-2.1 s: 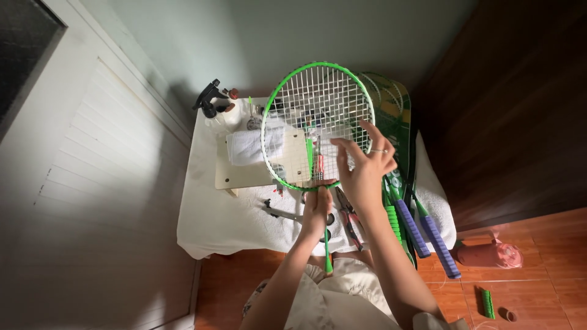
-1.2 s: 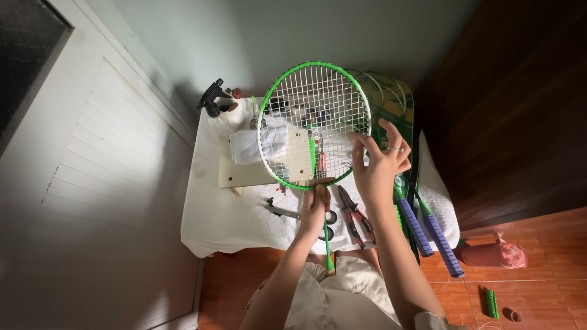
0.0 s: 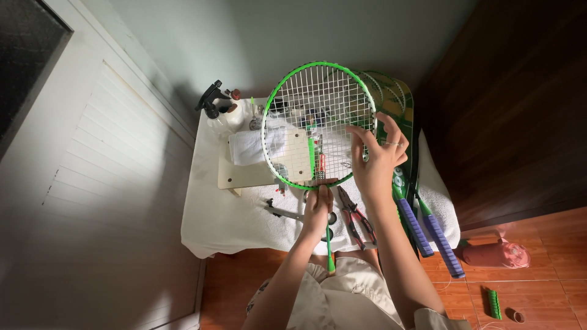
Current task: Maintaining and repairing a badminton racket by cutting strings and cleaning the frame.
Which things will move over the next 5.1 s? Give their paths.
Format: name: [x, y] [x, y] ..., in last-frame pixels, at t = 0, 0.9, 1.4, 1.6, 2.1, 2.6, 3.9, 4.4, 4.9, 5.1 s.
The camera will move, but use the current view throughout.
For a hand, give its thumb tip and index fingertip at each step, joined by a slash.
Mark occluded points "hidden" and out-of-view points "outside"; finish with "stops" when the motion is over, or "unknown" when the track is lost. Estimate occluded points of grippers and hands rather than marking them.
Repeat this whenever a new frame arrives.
left hand: [324, 185]/[329, 201] [335, 192]/[336, 185] [330, 189]/[331, 183] [323, 186]/[330, 185] [322, 185]/[331, 189] [325, 187]/[332, 198] [322, 184]/[330, 188] [321, 186]/[332, 181] [337, 192]/[337, 184] [337, 191]/[332, 176]
right hand: [354, 140]/[348, 131] [311, 168]/[302, 157] [317, 162]/[311, 153] [316, 162]/[308, 152] [324, 161]/[317, 150] [338, 158]/[332, 149] [359, 148]/[355, 139] [313, 171]/[306, 160] stops

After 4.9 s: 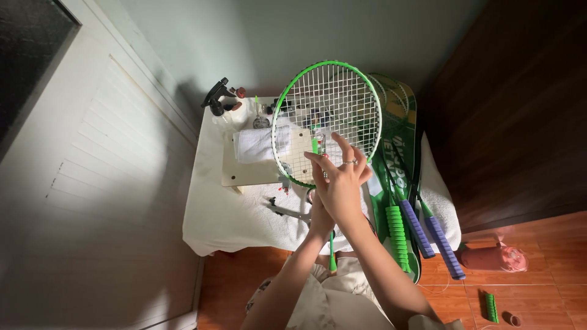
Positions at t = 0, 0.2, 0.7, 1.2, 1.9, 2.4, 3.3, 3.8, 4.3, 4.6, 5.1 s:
left hand: [341, 190]/[341, 182] [341, 190]/[336, 174] [328, 184]/[335, 181] [330, 183]/[336, 192] [329, 185]/[334, 199] [327, 184]/[332, 193] [324, 182]/[333, 183] [338, 185]/[340, 173] [341, 190]/[337, 181] [330, 185]/[335, 176] [328, 186]/[336, 187]
right hand: [316, 168]/[309, 158] [319, 169]/[311, 159] [327, 164]/[320, 155] [335, 160]/[330, 152] [350, 160]/[347, 151] [363, 155]/[360, 146] [374, 143]/[370, 135] [322, 166]/[315, 157] [325, 167]/[319, 158] [329, 170]/[322, 159] [337, 168]/[331, 160]

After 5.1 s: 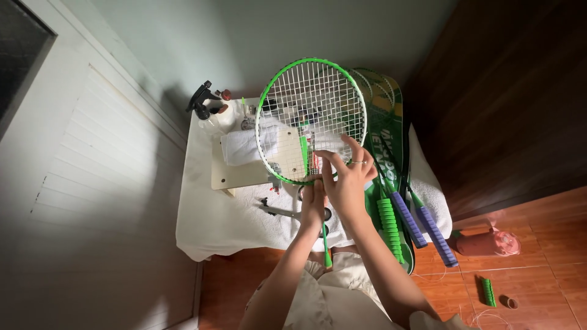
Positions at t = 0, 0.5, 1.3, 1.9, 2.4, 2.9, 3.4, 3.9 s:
right hand: [325, 164]/[318, 156] [332, 163]/[325, 154] [345, 156]/[339, 147] [360, 141]/[358, 135] [340, 155]/[356, 141] [337, 161]/[358, 145] [331, 160]/[368, 145] [330, 160]/[371, 146]

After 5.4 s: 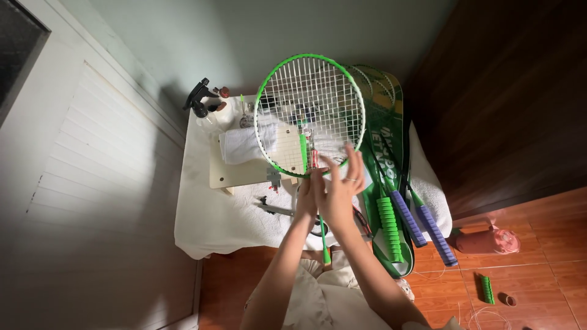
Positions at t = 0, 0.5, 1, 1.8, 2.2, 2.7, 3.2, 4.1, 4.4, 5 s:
left hand: [311, 178]/[324, 183] [313, 171]/[331, 167] [314, 173]/[329, 168] [319, 176]/[328, 176] [314, 177]/[324, 174] [314, 178]/[324, 177] [313, 177]/[328, 178] [317, 178]/[332, 179] [321, 179]/[328, 175] [311, 176]/[322, 173]
right hand: [316, 174]/[320, 159] [312, 172]/[307, 162] [310, 172]/[307, 160] [326, 171]/[327, 156] [326, 171]/[330, 156] [338, 166]/[342, 152] [312, 178]/[309, 167] [315, 177]/[316, 165] [321, 175]/[321, 163] [333, 171]/[331, 158]

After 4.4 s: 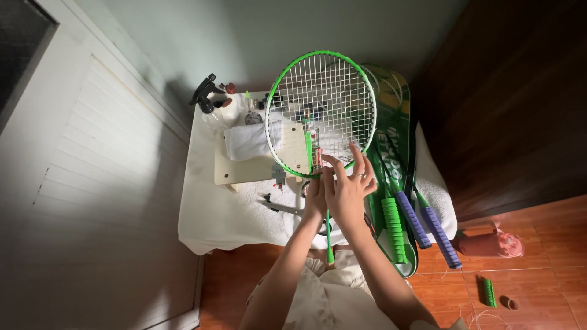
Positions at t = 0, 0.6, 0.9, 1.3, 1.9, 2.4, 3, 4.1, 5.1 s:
green and white badminton racket with bare wooden handle: [320, 114] [310, 115] [307, 114] [310, 115] [320, 115] [315, 114] [312, 115] [314, 112] [308, 52]
left hand: [327, 178]/[333, 174] [316, 174]/[328, 171] [314, 173]/[323, 176] [312, 172]/[325, 171] [321, 174]/[334, 170] [321, 174]/[330, 171] [319, 174]/[328, 171] [320, 173]/[332, 169] [321, 125]/[325, 123]
right hand: [327, 174]/[328, 162] [339, 169]/[338, 157] [340, 164]/[340, 153] [316, 176]/[314, 168] [309, 177]/[305, 168] [323, 175]/[321, 166] [333, 170]/[330, 162] [350, 192]/[348, 186] [330, 230]/[323, 225]

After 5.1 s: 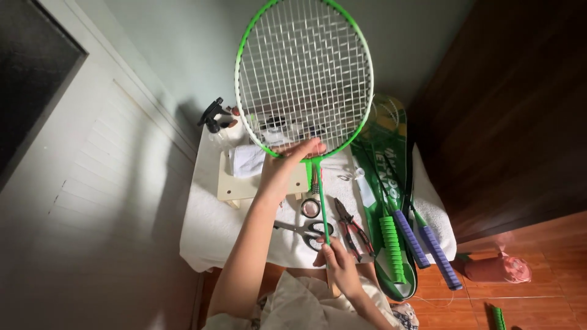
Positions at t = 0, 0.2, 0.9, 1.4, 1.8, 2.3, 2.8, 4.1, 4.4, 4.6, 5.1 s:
green and white badminton racket with bare wooden handle: [305, 77] [310, 81] [344, 70] [296, 88] [286, 100] [288, 106] stops
folded white cloth: [251, 161] [251, 161] [251, 161] [251, 161] [251, 161] [251, 161] [255, 153] hidden [407, 232] [394, 212] [321, 174]
clear spray bottle with black trigger: [218, 129] [218, 129] [218, 129] [218, 129] [218, 129] [218, 129] [218, 129] [212, 127] [181, 115] [179, 145] [266, 234]
left hand: [311, 142]/[317, 140] [315, 151]/[318, 144] [313, 214]/[316, 205] [312, 269]/[309, 268] [308, 263]/[306, 260] [293, 242]/[288, 252] [251, 163]/[252, 155] [222, 125]/[208, 120] [183, 102]/[149, 85] [183, 128]/[168, 99] [280, 222]/[294, 198]
right hand: [324, 245]/[319, 241] [323, 251]/[317, 245] [326, 235]/[321, 225] [296, 223]/[297, 207] [321, 255]/[315, 246] [344, 258]/[335, 253] [362, 261]/[354, 252] unknown

